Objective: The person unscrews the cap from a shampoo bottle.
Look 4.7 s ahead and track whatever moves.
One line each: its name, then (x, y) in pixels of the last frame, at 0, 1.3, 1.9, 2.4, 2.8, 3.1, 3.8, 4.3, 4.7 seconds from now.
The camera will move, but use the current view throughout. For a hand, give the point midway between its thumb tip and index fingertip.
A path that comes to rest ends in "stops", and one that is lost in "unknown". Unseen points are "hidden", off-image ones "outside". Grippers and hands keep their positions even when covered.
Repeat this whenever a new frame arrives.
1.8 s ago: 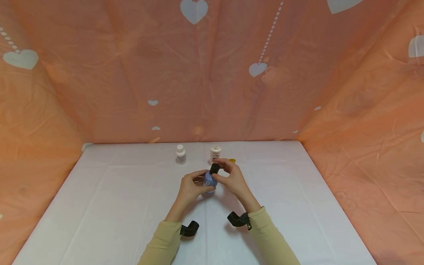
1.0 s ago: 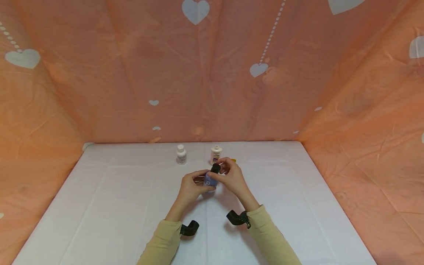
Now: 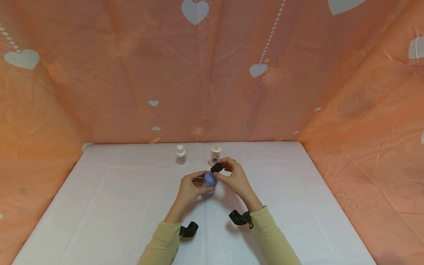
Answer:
blue bottle: (210, 182) (212, 178) (215, 176) (215, 174) (215, 173) stops
black bottle cap: (217, 168) (232, 171) stops
left hand: (208, 181) (211, 179) (214, 176) (213, 175) (214, 173) (214, 173) (213, 170) (199, 174) (188, 178)
right hand: (213, 169) (228, 167) (231, 172) (231, 172) (232, 172) (232, 172) (234, 170) (238, 169) (228, 166)

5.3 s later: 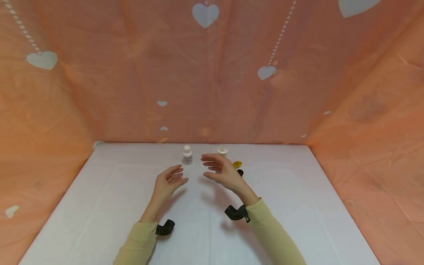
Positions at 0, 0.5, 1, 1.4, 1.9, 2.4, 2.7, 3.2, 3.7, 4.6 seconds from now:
small white bottle with white cap: (187, 155) (187, 155) (187, 155) (187, 154) (188, 155) (189, 156) (191, 159) (200, 167) (210, 176) (218, 183)
left hand: (181, 173) (179, 165) (181, 157) (184, 156) (185, 156) (186, 157) (188, 159) (198, 169) (207, 178) (216, 186)
right hand: (200, 165) (193, 159) (189, 154) (187, 152) (187, 153) (187, 154) (189, 156) (198, 164) (205, 172) (215, 177)

